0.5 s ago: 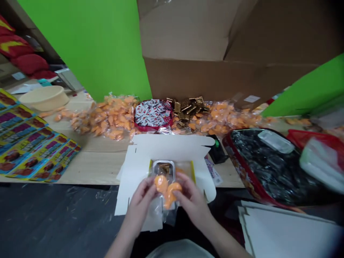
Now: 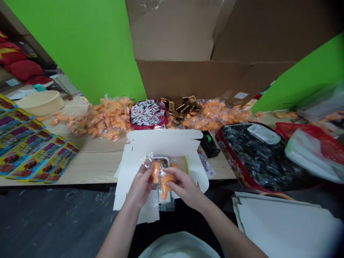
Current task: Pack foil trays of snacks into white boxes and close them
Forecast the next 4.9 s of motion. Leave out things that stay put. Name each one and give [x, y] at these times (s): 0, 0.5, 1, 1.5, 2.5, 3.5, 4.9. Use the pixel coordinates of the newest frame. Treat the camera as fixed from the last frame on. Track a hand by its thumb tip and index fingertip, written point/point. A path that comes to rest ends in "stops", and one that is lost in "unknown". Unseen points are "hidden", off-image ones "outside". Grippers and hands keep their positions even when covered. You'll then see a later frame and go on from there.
white snack box with yellow printed outside: [166, 171] [167, 168] [170, 170] [172, 177] [166, 166] [164, 162] [162, 168]
foil tray: [161, 166] [161, 169] [162, 175] [162, 175] hidden hidden hidden
clear bag of orange snack pieces: [162, 179] [161, 166] [164, 174] [164, 174] hidden hidden hidden
left hand: [153, 164]/[151, 159] [158, 189]/[162, 177] [143, 157]/[147, 152] [146, 161]/[150, 157] [151, 179]/[147, 158] [152, 165]/[144, 158] [142, 181]/[145, 165]
right hand: [170, 180]/[166, 169] [183, 176]/[178, 169] [186, 152]/[180, 147] [194, 175]/[187, 161] [186, 173]/[184, 160] [188, 145]/[183, 144] [184, 163]/[182, 150]

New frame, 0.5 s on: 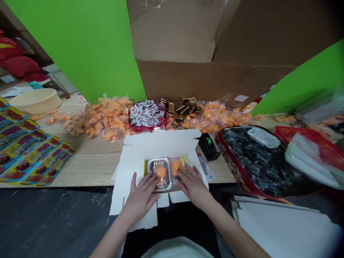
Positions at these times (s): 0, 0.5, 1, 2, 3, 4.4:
white snack box with yellow printed outside: [166, 172] [169, 174] [172, 182] [165, 170] [163, 166] [161, 173]
foil tray: [160, 174] [162, 183] [162, 183] hidden hidden hidden
clear bag of orange snack pieces: [161, 172] [163, 181] [163, 181] hidden hidden hidden
left hand: [156, 195]/[160, 181] [141, 161]/[145, 155] [144, 166]/[149, 161] [149, 184]/[146, 161] [150, 169]/[142, 161] [140, 186]/[143, 169]
right hand: [182, 181]/[178, 173] [186, 156]/[180, 151] [194, 180]/[187, 165] [186, 178]/[183, 164] [188, 149]/[183, 147] [184, 168]/[182, 154]

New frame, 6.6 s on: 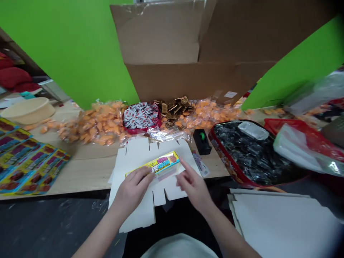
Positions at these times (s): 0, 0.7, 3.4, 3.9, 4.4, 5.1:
white snack box with yellow printed outside: [159, 168] [157, 169] outside outside outside outside
stack of yellow and blue snack boxes: [27, 161] [27, 161] outside outside outside outside
left hand: [147, 180]/[155, 174] [157, 171]/[155, 168] outside unknown
right hand: [179, 175]/[176, 163] [162, 178]/[174, 160] [3, 144]/[9, 138] [9, 143]/[10, 137] outside outside

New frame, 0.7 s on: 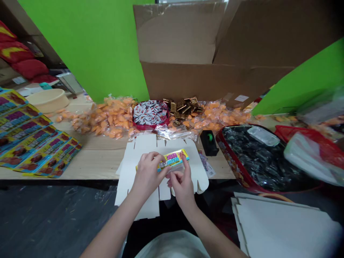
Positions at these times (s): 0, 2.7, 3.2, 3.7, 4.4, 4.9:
white snack box with yellow printed outside: [168, 163] outside outside outside outside outside
stack of yellow and blue snack boxes: [32, 140] outside outside outside outside outside
left hand: [167, 166]/[164, 163] [14, 159]/outside unknown
right hand: [171, 172]/[183, 157] [29, 128]/[33, 124] [34, 128]/[35, 123] [6, 110]/[11, 113] stops

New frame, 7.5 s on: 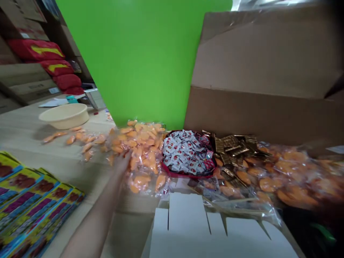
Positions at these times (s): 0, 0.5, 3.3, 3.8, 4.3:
pile of bagged orange snacks: [131, 162] [136, 168] [141, 163] stops
white box blank with yellow flaps: [215, 240] outside outside outside outside

